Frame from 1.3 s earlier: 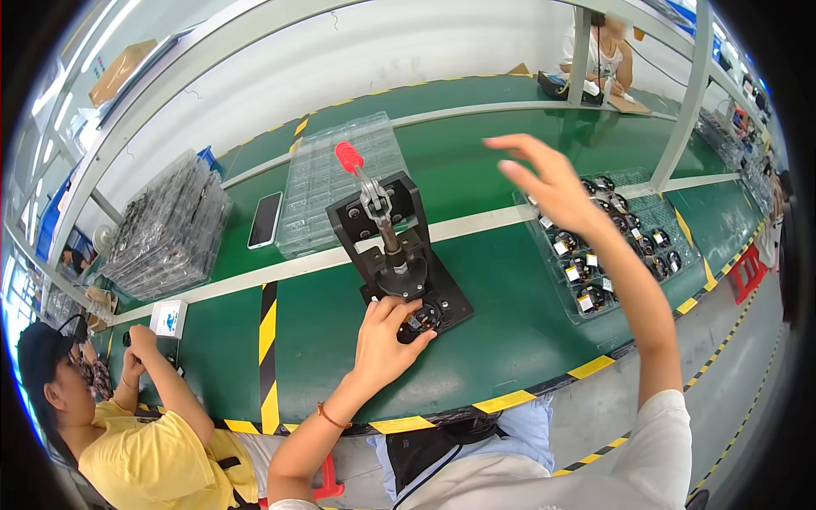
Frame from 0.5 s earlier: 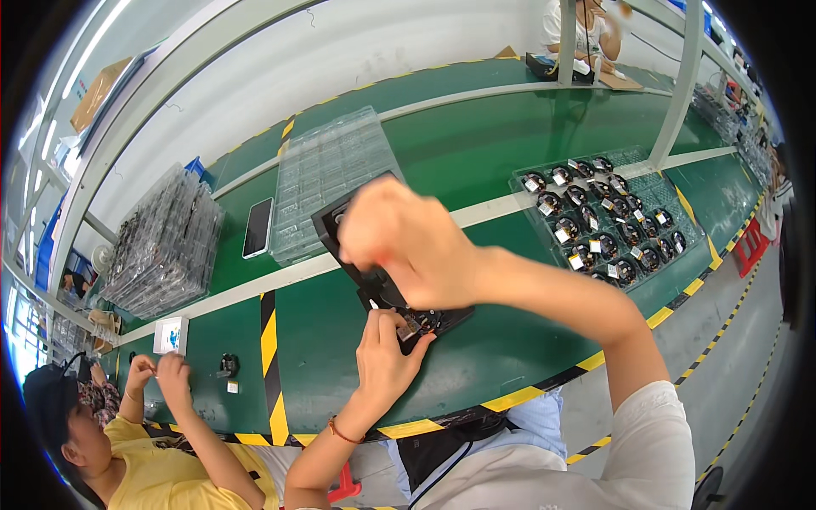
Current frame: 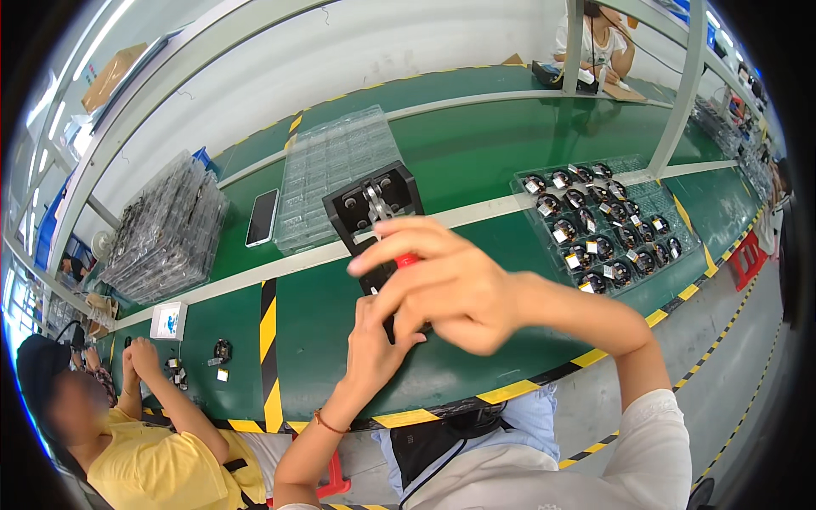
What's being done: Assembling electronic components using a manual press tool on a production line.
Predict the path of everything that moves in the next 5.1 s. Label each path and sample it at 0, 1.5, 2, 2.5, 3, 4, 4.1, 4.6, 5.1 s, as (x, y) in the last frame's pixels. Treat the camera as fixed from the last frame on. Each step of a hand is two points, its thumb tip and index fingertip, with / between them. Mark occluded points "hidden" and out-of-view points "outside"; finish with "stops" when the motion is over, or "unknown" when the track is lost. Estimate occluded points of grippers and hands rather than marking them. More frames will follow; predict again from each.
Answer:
round black electronic component: (222, 351) (335, 355) (390, 372) (385, 381) (454, 321) (381, 248) (381, 247) (381, 254) (378, 256)
left hand: (421, 334)/(394, 304) (342, 350)/(343, 339) (365, 359)/(367, 347) (348, 368)/(334, 346) (385, 314)/(386, 293) (424, 315)/(427, 302) (424, 315)/(427, 304) (422, 309)/(426, 306) (405, 298)/(420, 293)

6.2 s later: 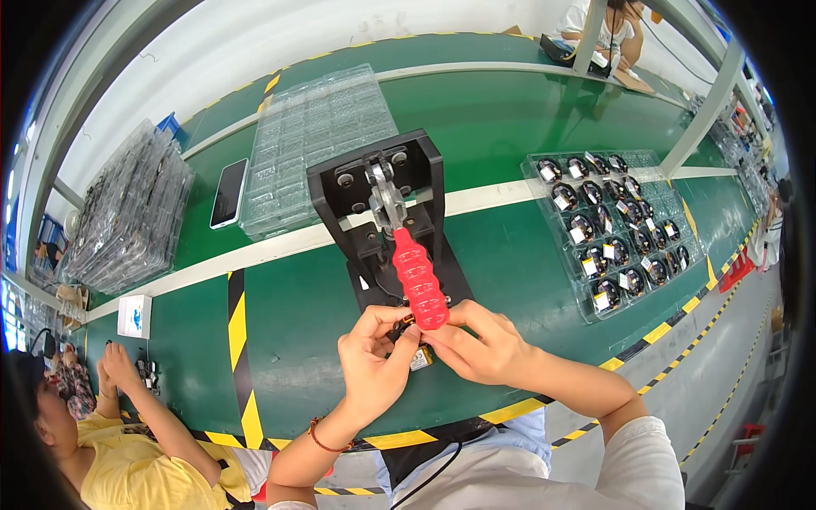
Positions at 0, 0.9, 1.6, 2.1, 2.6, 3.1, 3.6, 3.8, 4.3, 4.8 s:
red-handled press lever: (420, 280) (420, 280) (319, 94) (326, 116) (326, 116) (326, 116) (326, 116) (326, 116) (326, 116) (332, 99)
round black electronic component: (421, 324) (421, 324) (421, 324) (426, 321) (467, 311) (701, 245) (661, 202) (661, 203) stops
round black electronic component: (409, 337) (419, 338) (329, 379) (353, 416) (405, 353) (412, 326) (417, 331) (424, 327) (421, 322) (422, 319)
left hand: (416, 325)/(413, 312) (414, 323)/(412, 306) (304, 358)/(308, 338) (348, 411)/(322, 383) (412, 370)/(387, 342) (391, 345)/(382, 320) (414, 338)/(402, 315) (425, 332)/(419, 310) (427, 336)/(420, 319) (407, 351)/(356, 305)
right hand: (435, 335)/(428, 324) (441, 330)/(442, 310) (246, 63)/(309, 103) (445, 324)/(433, 287) (481, 316)/(463, 282) (692, 250)/(703, 231) (659, 213)/(657, 189) (666, 210)/(660, 186) (559, 116)/(548, 87) (314, 159)/(302, 83)

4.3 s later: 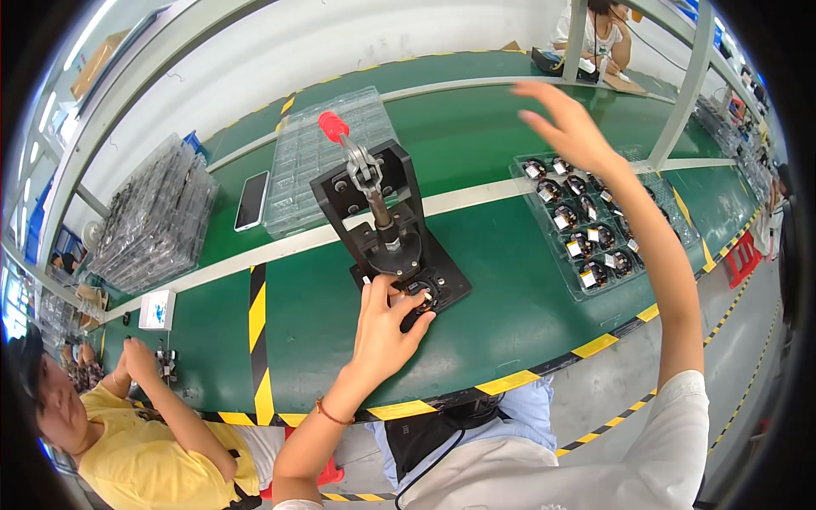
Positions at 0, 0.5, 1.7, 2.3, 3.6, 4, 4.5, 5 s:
red-handled press lever: (333, 126) (339, 112) (408, 235) stops
round black electronic component: hidden (246, 322) (261, 337) (408, 245) (389, 223) (398, 230) (400, 226) (389, 234)
left hand: (428, 318)/(421, 302) (411, 334)/(364, 289) (266, 335)/(254, 310) (420, 298)/(424, 276) (421, 308)/(417, 294) (413, 308)/(418, 303) (422, 301)/(419, 288) (424, 309)/(420, 289)
right hand: (532, 116)/(521, 93) (327, 152)/(318, 101) (468, 275)/(452, 273) (435, 332)/(428, 327) (434, 308)/(437, 296) stops

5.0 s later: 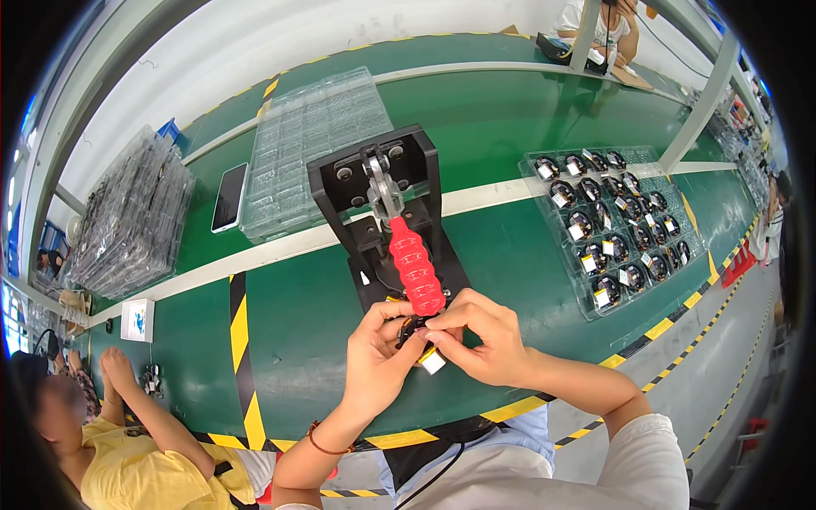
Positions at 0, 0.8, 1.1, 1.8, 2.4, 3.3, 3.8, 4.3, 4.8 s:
round black electronic component: (416, 326) (416, 326) (416, 326) (416, 326) (416, 326) (416, 326) (443, 324) (652, 184) hidden
round black electronic component: (416, 335) (413, 338) (419, 334) (411, 335) (422, 336) (247, 359) (316, 305) (383, 318) (414, 311)
left hand: (425, 333)/(421, 309) (424, 333)/(424, 308) (423, 333)/(420, 311) (417, 335)/(417, 320) (418, 327)/(417, 307) (258, 316)/(259, 309) (289, 303)/(277, 268) (376, 335)/(366, 301) (411, 327)/(404, 295)
right hand: (433, 333)/(437, 324) (435, 339)/(429, 329) (436, 342)/(425, 336) (435, 342)/(430, 334) (458, 309)/(460, 275) (447, 194)/(452, 187) (410, 337)/(398, 298) (645, 195)/(645, 174) (635, 167)/(628, 149)

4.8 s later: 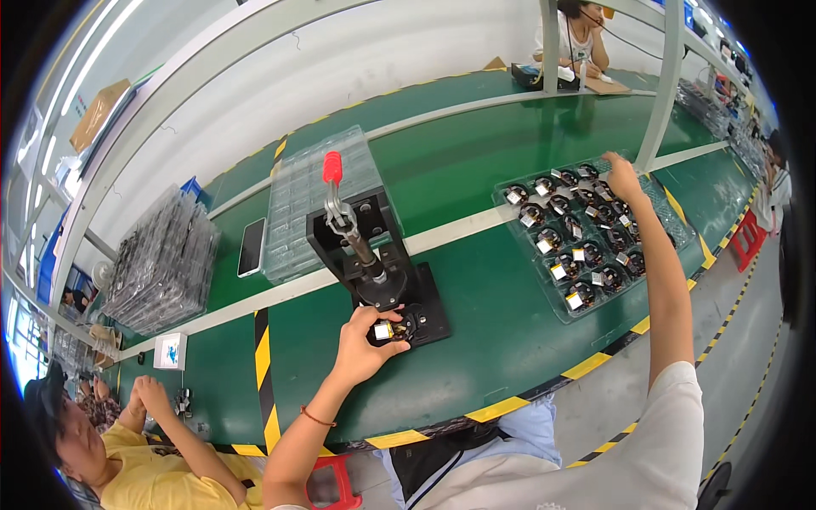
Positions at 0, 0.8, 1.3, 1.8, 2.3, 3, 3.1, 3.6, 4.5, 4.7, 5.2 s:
red-handled press lever: (333, 167) (304, 158) (372, 290) (383, 274) (382, 285) stops
round black electronic component: hidden (265, 361) (265, 361) (265, 361) (326, 361) (391, 339) (396, 342) (398, 343) (399, 341) (393, 340) (389, 340)
left hand: (405, 347)/(396, 320) (403, 347)/(394, 327) (391, 357)/(357, 317) (325, 345)/(299, 319) (329, 364)/(326, 352) (405, 350)/(405, 316) (407, 350)/(404, 323) (404, 347)/(408, 349) (392, 333)/(404, 332) (383, 330)/(397, 322) (401, 340)/(396, 324)
right hand: (611, 174)/(602, 158) (292, 184)/(292, 156) (365, 320)/(379, 324) (440, 293)/(387, 291) (432, 323)/(412, 323) (423, 369)/(409, 363) (416, 367)/(412, 359) (413, 355)/(413, 342) (415, 343)/(417, 334) (415, 341)/(417, 335) (411, 347)/(409, 337)

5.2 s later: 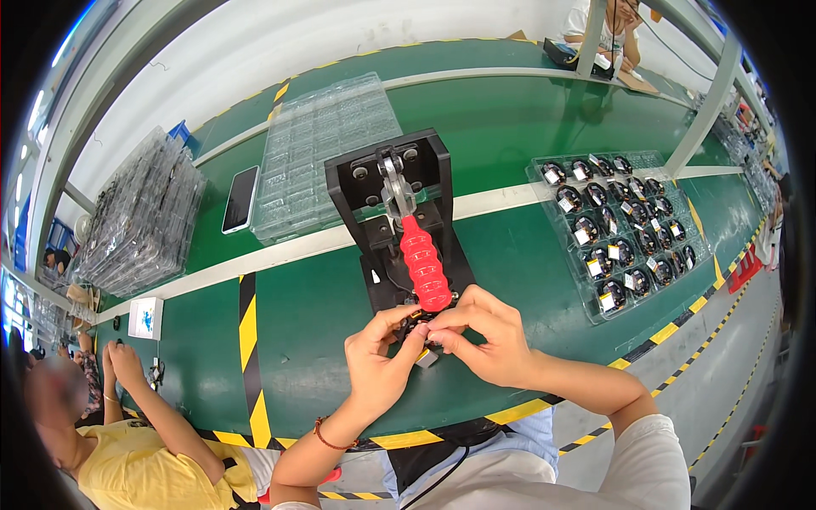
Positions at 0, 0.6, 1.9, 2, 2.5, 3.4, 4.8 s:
red-handled press lever: (425, 265) (425, 265) (425, 265) (425, 265) (425, 265) (425, 258) (364, 103)
round black electronic component: (417, 331) (419, 335) (415, 340) (415, 341) (417, 335) (416, 325) (337, 351)
left hand: (423, 327)/(418, 306) (424, 334)/(422, 313) (414, 340)/(425, 323) (415, 340)/(425, 323) (419, 328)/(427, 314) (407, 317)/(411, 300) (325, 340)/(317, 302)
right hand: (435, 336)/(435, 325) (434, 343)/(434, 330) (430, 348)/(429, 336) (430, 349)/(428, 337) (434, 339)/(435, 324) (411, 284)/(404, 245) (471, 317)/(448, 277)

